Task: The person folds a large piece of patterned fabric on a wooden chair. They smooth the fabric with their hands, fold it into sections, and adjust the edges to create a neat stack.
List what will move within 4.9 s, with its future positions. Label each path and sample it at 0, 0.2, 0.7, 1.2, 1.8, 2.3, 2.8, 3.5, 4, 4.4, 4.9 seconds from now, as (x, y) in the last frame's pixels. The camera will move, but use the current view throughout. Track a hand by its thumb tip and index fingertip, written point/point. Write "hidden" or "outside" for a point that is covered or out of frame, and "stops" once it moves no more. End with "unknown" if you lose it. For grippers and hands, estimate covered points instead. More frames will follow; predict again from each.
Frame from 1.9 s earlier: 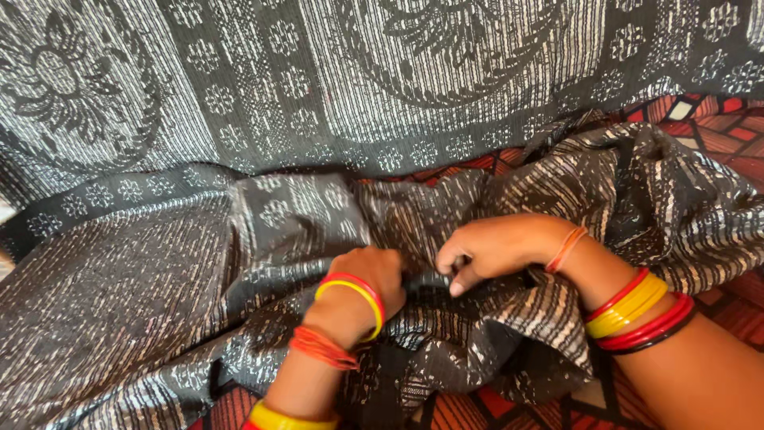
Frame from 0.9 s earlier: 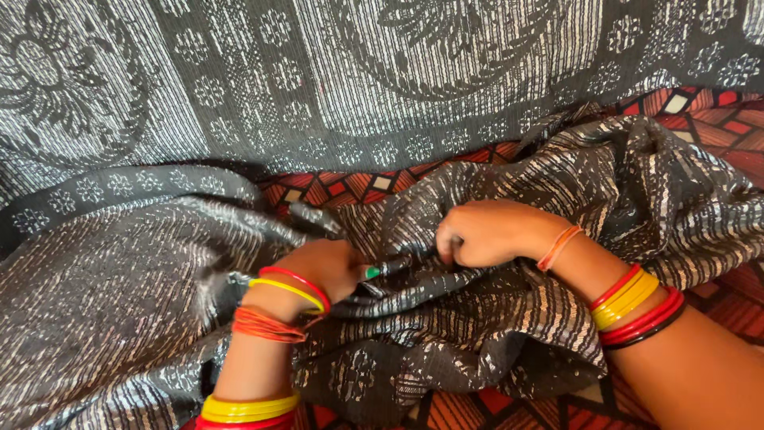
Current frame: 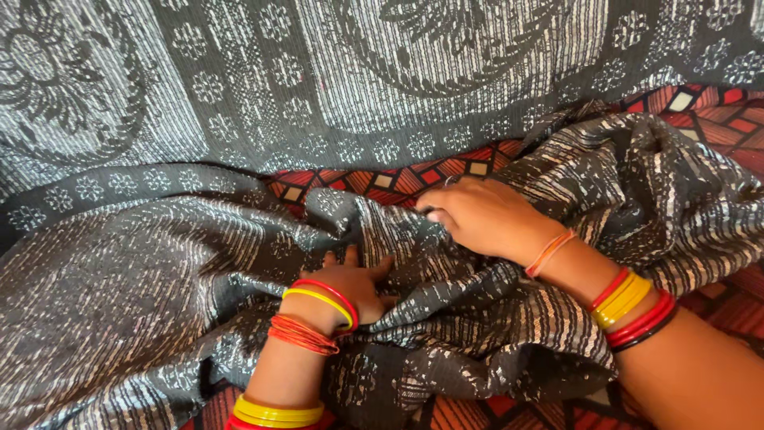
dark grey and white patterned cloth: (406, 275) (409, 274) (422, 267) (423, 272) (427, 271) (423, 271) (412, 273) (391, 243) (386, 235) (391, 229) (381, 242)
left hand: (397, 302)/(390, 258) (400, 307)/(393, 258) (405, 343)/(408, 311) (401, 273)/(380, 204) (415, 307)/(389, 236) (411, 308)/(354, 233) (349, 272)/(345, 277) (348, 287)/(330, 244) (343, 286)/(329, 249) (340, 282)/(328, 249) (316, 285)/(305, 248)
right hand: (446, 221)/(431, 211) (459, 225)/(446, 205) (484, 194)/(508, 193) (503, 229)/(486, 221) (488, 210)/(459, 187) (465, 202)/(465, 171) (481, 205)/(469, 173) (373, 324)/(358, 273) (371, 323)/(357, 272) (374, 325)/(358, 272) (331, 389)/(319, 354)

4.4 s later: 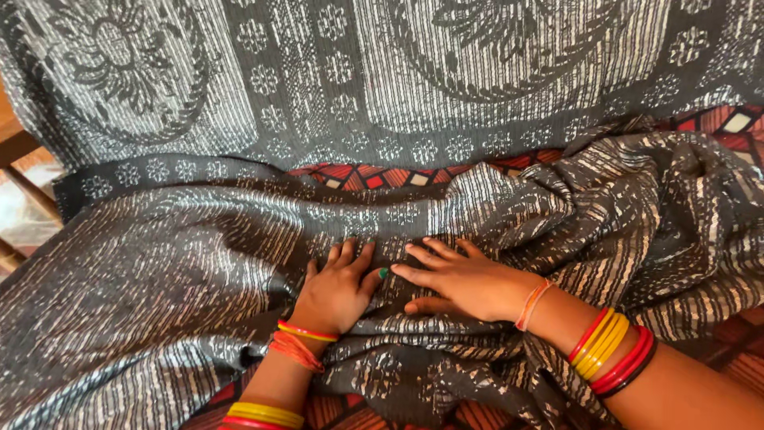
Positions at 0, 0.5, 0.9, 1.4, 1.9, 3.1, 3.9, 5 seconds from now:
dark grey and white patterned cloth: (430, 229) (424, 238) (390, 248) (370, 249) (376, 245) (377, 259) (362, 269) (365, 328)
left hand: (376, 275)/(366, 244) (356, 275)/(348, 240) (330, 318)/(316, 269) (321, 310)/(326, 265) (362, 309)/(356, 262) (351, 365)/(347, 320) (351, 334)/(350, 323) outside/(79, 365)
right hand: (411, 317)/(396, 268) (376, 366)/(362, 335) (380, 359)/(363, 335) (349, 343)/(336, 291) (358, 334)/(351, 290) (379, 330)/(376, 314) (392, 341)/(385, 319) outside/(331, 410)

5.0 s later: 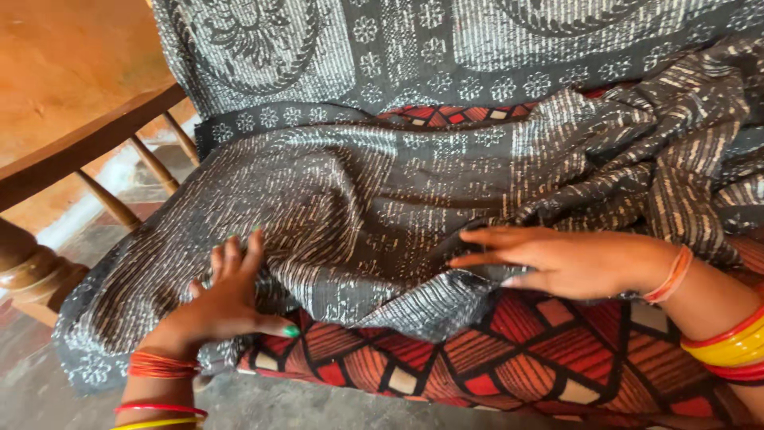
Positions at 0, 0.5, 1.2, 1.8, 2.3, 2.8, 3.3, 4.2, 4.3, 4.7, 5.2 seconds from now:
dark grey and white patterned cloth: (477, 203) (468, 223) (464, 235) (469, 230) (467, 229) (468, 223) (472, 226) (460, 231) (457, 227) (469, 221) (494, 215)
left hand: (284, 332)/(249, 237) (183, 366)/(197, 269) (202, 297)/(187, 275) (259, 277)/(249, 250) (242, 277)/(216, 257) (212, 280)/(186, 264) (207, 284)/(169, 272) (148, 305)/(147, 291) (149, 295)/(149, 284) (290, 239)/(295, 244) (355, 272)/(316, 223)
right hand: (505, 288)/(454, 261) (578, 348)/(531, 344) (528, 383)/(509, 394) (471, 316)/(432, 308) (472, 315)/(465, 320) (470, 311)/(440, 269) (494, 301)/(469, 291) (499, 296)/(486, 286) (487, 303)/(469, 292) (448, 342)/(422, 319) (570, 203)/(582, 120)

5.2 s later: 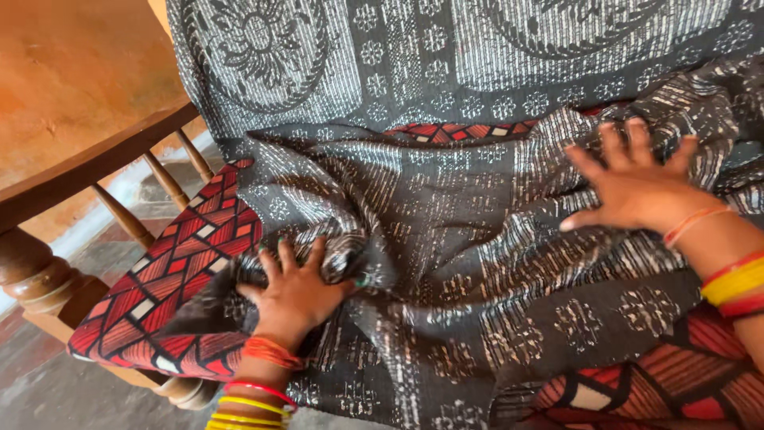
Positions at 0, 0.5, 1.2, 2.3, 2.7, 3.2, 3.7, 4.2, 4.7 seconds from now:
dark grey and white patterned cloth: (489, 233) (489, 233) (524, 271) (532, 249) (519, 228) (534, 242) (544, 202) (528, 214) (504, 221)
left hand: (356, 285)/(319, 237) (286, 257)/(290, 246) (420, 227)/(432, 186) (414, 283)/(450, 258) (349, 278)/(374, 222) (560, 308)/(513, 231) (377, 260)/(396, 248) (439, 254)/(420, 207) (463, 292)/(481, 276)
right hand: (562, 223)/(573, 144) (596, 210)/(611, 212) (462, 231)/(449, 185) (542, 185)/(520, 163) (531, 181)/(535, 145) (498, 213)/(504, 189) (564, 149)/(583, 139) (557, 173)/(574, 123) (549, 184)/(562, 165)

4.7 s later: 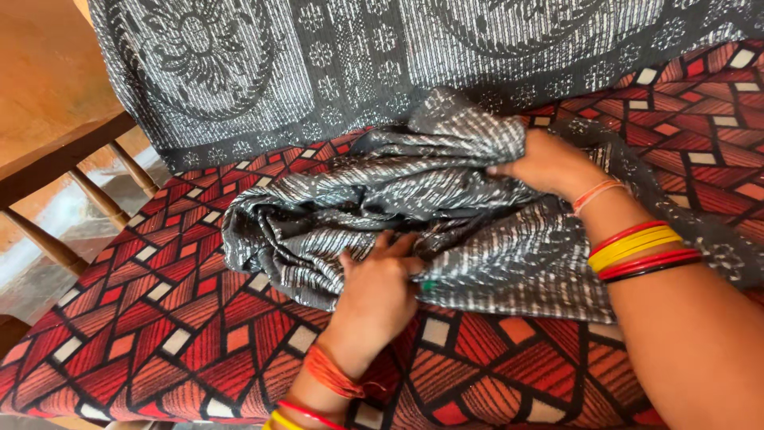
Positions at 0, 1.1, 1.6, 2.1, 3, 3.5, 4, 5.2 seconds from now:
dark grey and white patterned cloth: (448, 215) (379, 220) (398, 208) (408, 212) (390, 219) (380, 216) (361, 279) (324, 282)
left hand: (408, 288)/(425, 271) (379, 297)/(352, 225) (214, 277)/(218, 266) (217, 319)/(192, 236) (283, 300)/(265, 241) (232, 255)/(242, 257) (195, 266)/(140, 224) (172, 267)/(173, 255)
right hand: (491, 175)/(504, 156) (495, 206)/(504, 118) (602, 118)/(607, 67) (544, 204)/(530, 133) (447, 233)/(415, 167) (427, 190)/(436, 190) (326, 229)/(321, 197) (267, 231)/(263, 218)

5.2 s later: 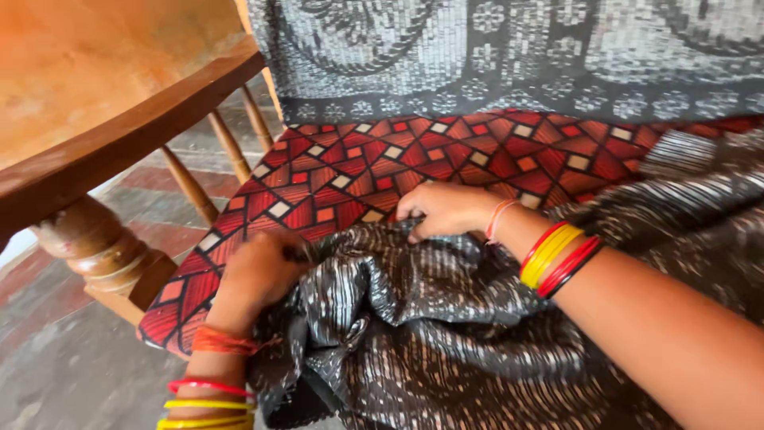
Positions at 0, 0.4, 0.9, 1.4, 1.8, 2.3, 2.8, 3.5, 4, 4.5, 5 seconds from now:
dark grey and white patterned cloth: (477, 311) (433, 283) (417, 270) (419, 278) (413, 269) (400, 257) (391, 238) (380, 245) (369, 246) (372, 244) (356, 244)
left hand: (301, 264)/(297, 248) (324, 237)/(300, 203) (296, 236)/(289, 193) (330, 239)/(303, 200) (336, 234)/(302, 196) (288, 238)/(248, 212) (262, 212)/(250, 179) (234, 237)/(239, 225) (281, 220)/(276, 199) (287, 208)/(273, 191) (272, 190)/(259, 173)
right hand: (409, 237)/(401, 218) (372, 186)/(380, 188) (362, 176)/(364, 168) (352, 210)/(337, 207) (352, 177)/(332, 176) (343, 154)/(343, 143) (358, 99)/(337, 74) (367, 133)/(362, 130) (322, 147)/(326, 134) (317, 151)/(331, 139) (328, 145)/(322, 131)

